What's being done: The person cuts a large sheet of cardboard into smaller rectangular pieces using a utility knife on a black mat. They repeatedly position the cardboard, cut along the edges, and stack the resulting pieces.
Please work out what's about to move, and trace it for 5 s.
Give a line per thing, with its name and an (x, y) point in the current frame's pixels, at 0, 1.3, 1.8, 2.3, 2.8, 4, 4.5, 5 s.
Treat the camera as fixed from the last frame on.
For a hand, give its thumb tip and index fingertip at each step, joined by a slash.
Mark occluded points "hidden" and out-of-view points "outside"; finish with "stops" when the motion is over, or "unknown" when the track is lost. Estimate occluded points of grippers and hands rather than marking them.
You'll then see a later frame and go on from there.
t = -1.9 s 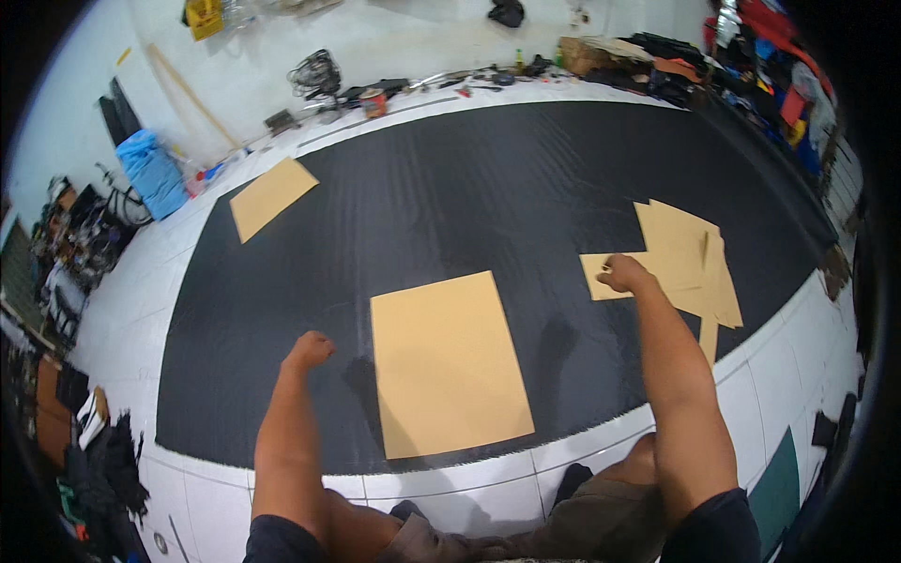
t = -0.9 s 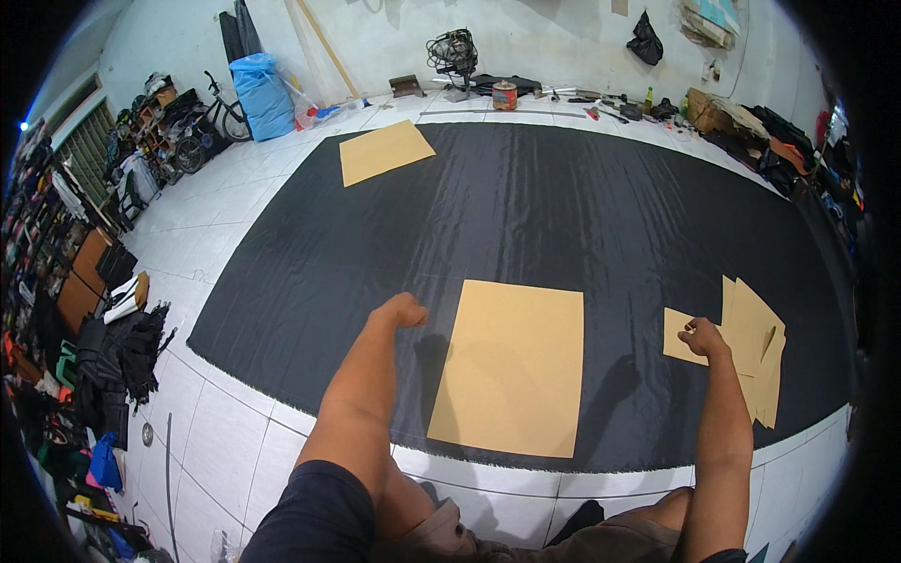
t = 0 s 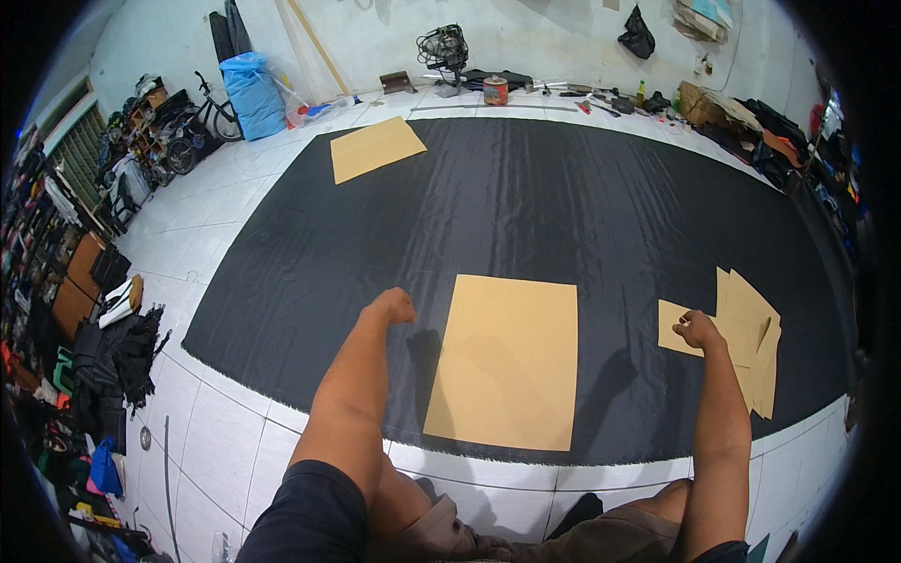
left hand: (409, 319)/(408, 312) (420, 305)/(410, 302) (414, 311)/(405, 306) (407, 315)/(399, 308) (403, 311)/(395, 306) unknown
right hand: (676, 329)/(686, 319) (677, 329)/(687, 319) (676, 328)/(685, 320) (668, 327)/(678, 318) (667, 327)/(676, 320) (660, 327)/(668, 322) stops

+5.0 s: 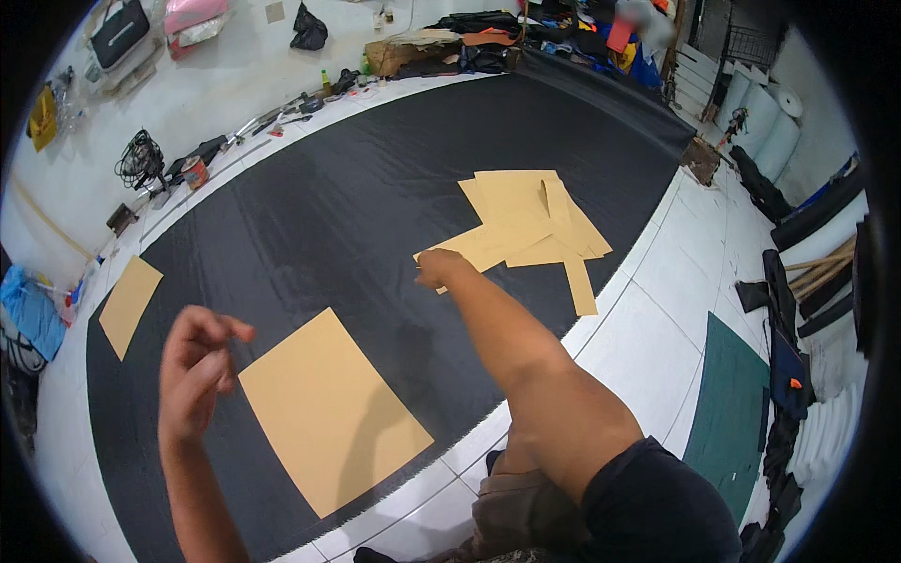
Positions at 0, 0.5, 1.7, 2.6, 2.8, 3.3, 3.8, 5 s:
left hand: (220, 363)/(217, 342) (221, 454)/(213, 455) (229, 432)/(220, 432) (238, 430)/(230, 433) stops
right hand: (421, 282)/(428, 272) (433, 283)/(441, 272) (432, 273)/(438, 256) (442, 273)/(448, 256) stops

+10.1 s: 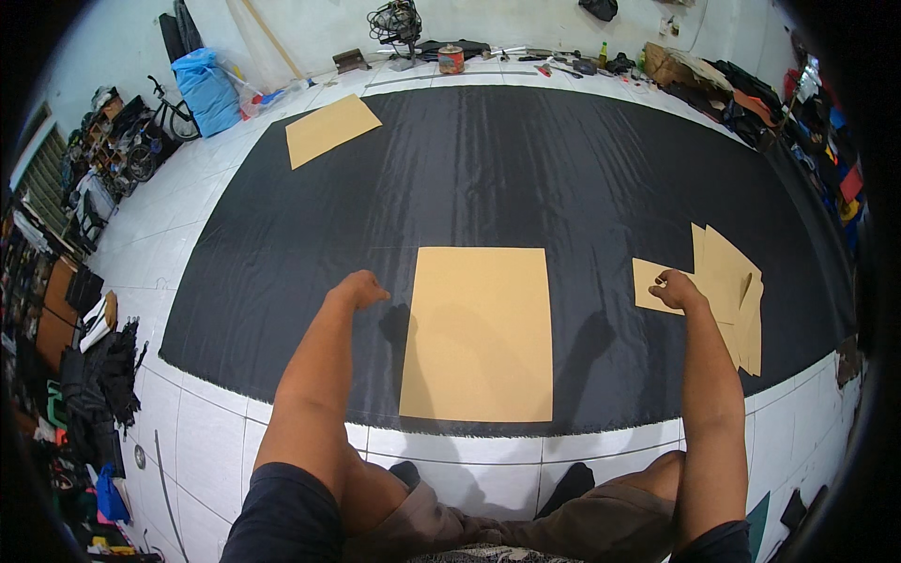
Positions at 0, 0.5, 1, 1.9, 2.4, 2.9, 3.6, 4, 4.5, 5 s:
wide rectangular cardboard strip: (693, 291) (693, 291) (693, 291) (693, 291) (693, 291) (693, 291) (693, 291) (693, 291) (693, 291) (732, 240)
long narrow cardboard strip: hidden hidden hidden (725, 379) (725, 379) (725, 379) (725, 379) (725, 379) (725, 379) (699, 356)
left hand: (387, 297)/(375, 291) (387, 296)/(375, 291) (386, 296)/(374, 292) (373, 292)/(363, 294) (371, 293)/(362, 291) (371, 291)/(361, 291) (352, 305)/(345, 304) (360, 336)/(357, 325) (433, 479)/(442, 460) (414, 482)/(431, 460)
right hand: (653, 291)/(662, 281) (654, 290)/(662, 279) (650, 289)/(660, 278) (646, 289)/(653, 286) (649, 289)/(652, 286) (650, 290)/(653, 282) (712, 299)/(717, 290) (697, 335)/(697, 333) (707, 322)/(709, 323) (752, 274)/(755, 273)

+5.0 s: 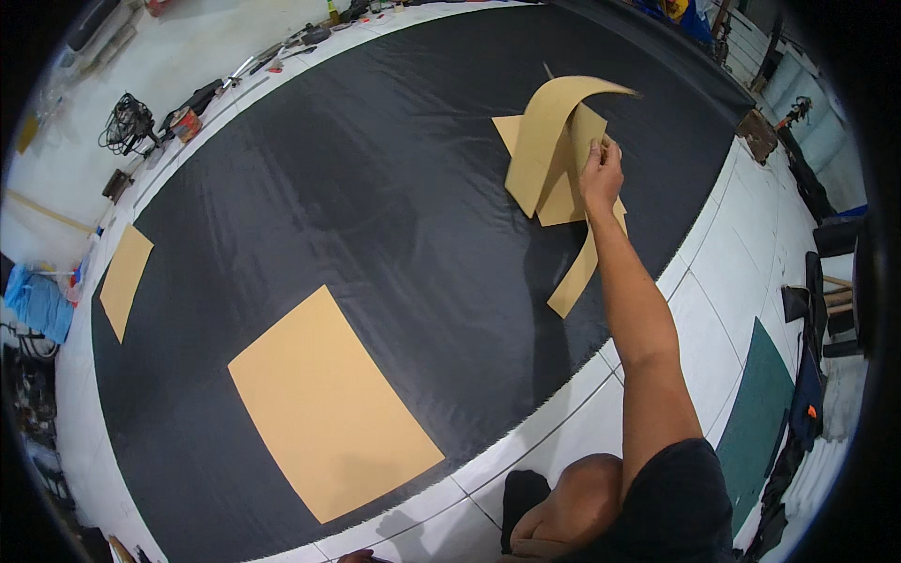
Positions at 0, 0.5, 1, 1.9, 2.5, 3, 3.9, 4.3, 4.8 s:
large tan cardboard sheet: (577, 148) (570, 131) (375, 192) (391, 319) (418, 347) (451, 320) (448, 332) stops
wide rectangular cardboard strip: (542, 120) (472, 134) (407, 213) stops
left hand: outside/(367, 552) outside outside/(384, 559) stops
right hand: (593, 143)/(598, 138) (616, 103)/(622, 96) (417, 321)/(396, 311) (483, 393)/(481, 391) (470, 435)/(452, 403) (502, 377)/(497, 325) (497, 385)/(492, 335) stops

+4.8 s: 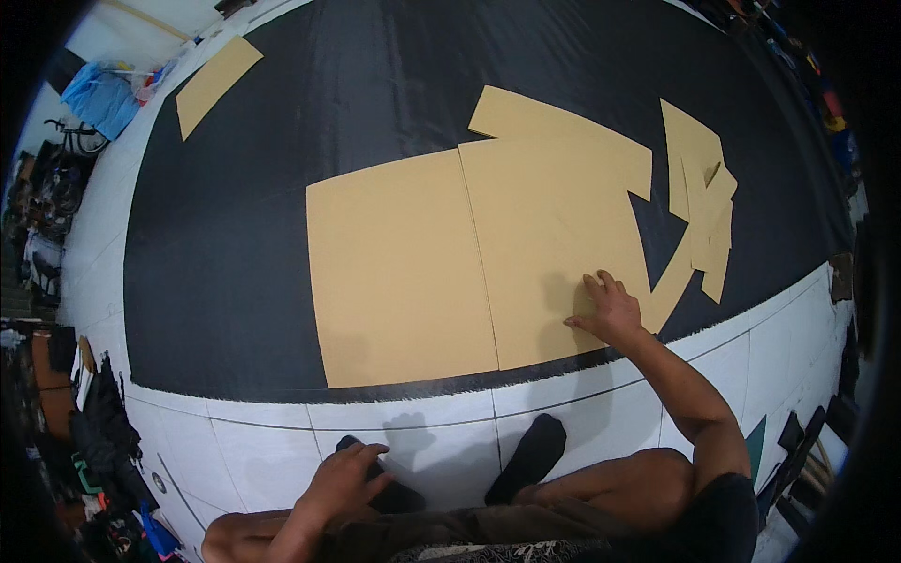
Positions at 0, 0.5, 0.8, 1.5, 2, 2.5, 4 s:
right hand: (571, 324)/(589, 276) (572, 325)/(590, 277) (573, 322)/(591, 276) (577, 313)/(595, 272) (582, 309)/(597, 270) (580, 304)/(600, 269) (635, 189)/(655, 199)

